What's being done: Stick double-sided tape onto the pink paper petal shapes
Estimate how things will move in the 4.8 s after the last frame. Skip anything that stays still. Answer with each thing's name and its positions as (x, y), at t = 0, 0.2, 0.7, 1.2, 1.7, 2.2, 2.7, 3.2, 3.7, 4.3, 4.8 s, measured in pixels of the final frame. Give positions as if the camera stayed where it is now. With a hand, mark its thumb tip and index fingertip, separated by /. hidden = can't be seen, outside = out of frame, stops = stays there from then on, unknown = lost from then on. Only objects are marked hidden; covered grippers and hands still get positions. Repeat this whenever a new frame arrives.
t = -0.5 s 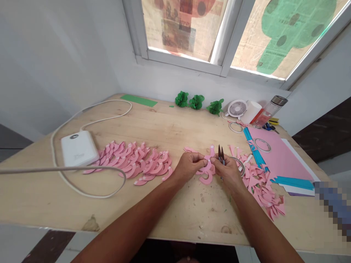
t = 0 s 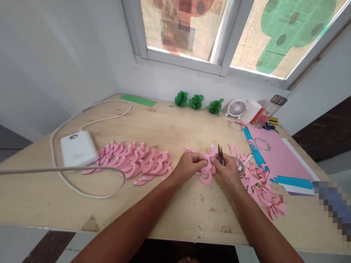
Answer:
thread snips with blue handle: (221, 157) (220, 157) (220, 157) (219, 158) (217, 160) (220, 157) (219, 159) (219, 159) (216, 158) (211, 160) (208, 161)
curved pink paper petal: (210, 154) (210, 154) (209, 153) (209, 154) (210, 155) (210, 154) (211, 153) (213, 152) (209, 145) (208, 152) (206, 151)
left hand: (209, 164)/(209, 164) (209, 164)/(209, 165) (208, 162)/(207, 165) (208, 162)/(206, 167) (206, 163)/(205, 168) (208, 162)/(206, 166) (208, 166)/(208, 168) (209, 164)/(207, 163) (204, 158)/(207, 156) (207, 158)/(208, 159) (206, 157)/(206, 159)
right hand: (211, 159)/(214, 162) (210, 159)/(214, 163) (211, 159)/(211, 160) (209, 160)/(212, 164) (209, 161)/(214, 167) (210, 160)/(212, 164) (211, 161)/(213, 164) (214, 159)/(215, 164) (215, 162)/(211, 156) (214, 162)/(211, 157) (210, 164)/(207, 156)

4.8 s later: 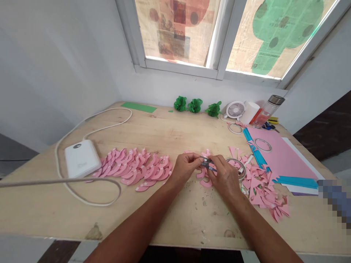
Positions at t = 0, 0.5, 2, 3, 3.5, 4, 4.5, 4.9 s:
right hand: (211, 167)/(207, 159) (212, 164)/(208, 159) (210, 164)/(208, 163) (212, 163)/(210, 163) (212, 161)/(213, 161) (214, 161)/(215, 162) (213, 162)/(214, 162) (213, 161)/(216, 159)

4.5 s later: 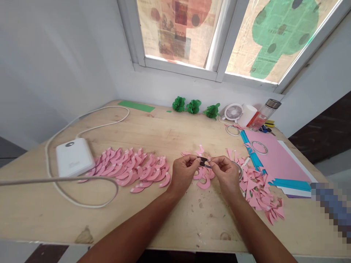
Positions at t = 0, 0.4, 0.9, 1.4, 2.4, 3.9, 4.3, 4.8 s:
thread snips with blue handle: (206, 162) (206, 162) (206, 162) (205, 163) (226, 157) (226, 161) stops
curved pink paper petal: (201, 151) (201, 151) (200, 152) (200, 151) (200, 151) (201, 154) (205, 155) (209, 154)
left hand: (201, 160)/(202, 163) (202, 160)/(202, 163) (201, 159)/(202, 163) (201, 159)/(202, 162) (201, 161)/(202, 157) (198, 160)/(195, 149) (201, 163)/(199, 151) (206, 163)/(203, 158)
right hand: (211, 163)/(211, 163) (211, 163)/(214, 161) (218, 159)/(219, 154) (215, 160)/(213, 151) (234, 154)/(233, 146) (210, 161)/(212, 152) (210, 161)/(216, 148) (213, 161)/(220, 148)

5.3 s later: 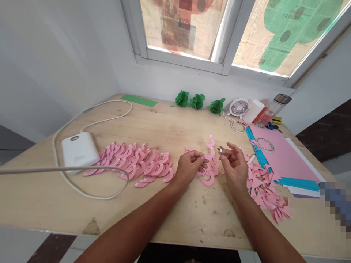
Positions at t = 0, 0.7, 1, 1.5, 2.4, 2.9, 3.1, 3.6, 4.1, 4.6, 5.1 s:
curved pink paper petal: (212, 150) (216, 153) (215, 156) (213, 155) (208, 165) (208, 166) (208, 166) (208, 166) (213, 155) (212, 150) (214, 148)
left hand: (206, 158)/(206, 159) (208, 161)/(210, 163) (208, 162)/(210, 163) (207, 163)/(212, 164) (205, 164)/(211, 166) (205, 164)/(211, 166) (205, 165)/(211, 166) (205, 165)/(210, 167) (207, 160)/(207, 161) (208, 160)/(208, 159) (210, 160)/(209, 163)
right hand: (222, 157)/(227, 145) (214, 164)/(212, 149) (213, 166)/(210, 150) (212, 165)/(210, 150) (213, 166)/(209, 151) (212, 166)/(208, 151) (213, 166)/(209, 151) (211, 166)/(209, 151) (216, 163)/(215, 148) (218, 156)/(213, 157) (214, 159)/(214, 164)

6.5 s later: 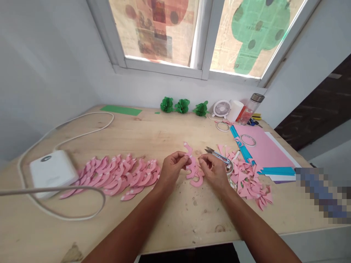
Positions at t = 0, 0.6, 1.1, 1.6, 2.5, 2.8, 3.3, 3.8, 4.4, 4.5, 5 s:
thread snips with blue handle: (217, 155) (217, 153) (216, 153) (218, 145) (244, 145) (242, 144) (243, 142) (233, 142) (226, 143) stops
curved pink paper petal: (190, 154) (183, 153) (184, 160) (184, 162) (180, 159) stops
thin double-sided tape roll: (227, 167) (227, 167) (227, 167) (227, 167) (227, 167) (225, 162) (222, 153) (218, 144) (214, 148) (213, 147) (211, 150)
left hand: (190, 157)/(189, 158) (182, 158)/(182, 160) (181, 164)/(180, 170) (179, 164)/(178, 163) (215, 176)/(217, 177) (223, 172)/(225, 173) (218, 165)/(222, 165) (215, 155)/(215, 157) (221, 159)/(217, 150) (220, 159)/(217, 146) (218, 159)/(217, 147)
right hand: (202, 161)/(198, 163) (217, 155)/(218, 153) (216, 156)/(217, 153) (219, 148)/(220, 144) (252, 140)/(243, 140) (248, 140)/(242, 140) (248, 140)/(242, 138) (231, 141)/(229, 141) (219, 145)/(219, 144) stops

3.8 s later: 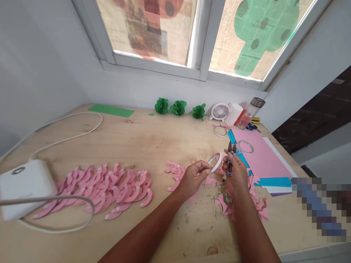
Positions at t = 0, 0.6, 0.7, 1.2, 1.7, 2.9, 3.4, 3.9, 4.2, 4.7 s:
thread snips with blue handle: (231, 156) (223, 157) (221, 157) (223, 159) (221, 160) (226, 158) (218, 161) (215, 163) stops
thin double-sided tape roll: (214, 163) (211, 167) (210, 166) (208, 169) (207, 168) (201, 166) (198, 164) stops
left hand: (211, 171)/(211, 171) (217, 177)/(213, 164) (216, 177)/(213, 160) (214, 176)/(214, 161) (211, 176)/(212, 160) (206, 165)/(208, 166) (202, 163)/(203, 164) stops
right hand: (229, 154)/(226, 153) (216, 160)/(216, 156) (214, 161)/(214, 157) (216, 162)/(215, 158) (214, 162)/(216, 166) (229, 157)/(217, 162) (219, 158)/(213, 165) (215, 160)/(209, 168) stops

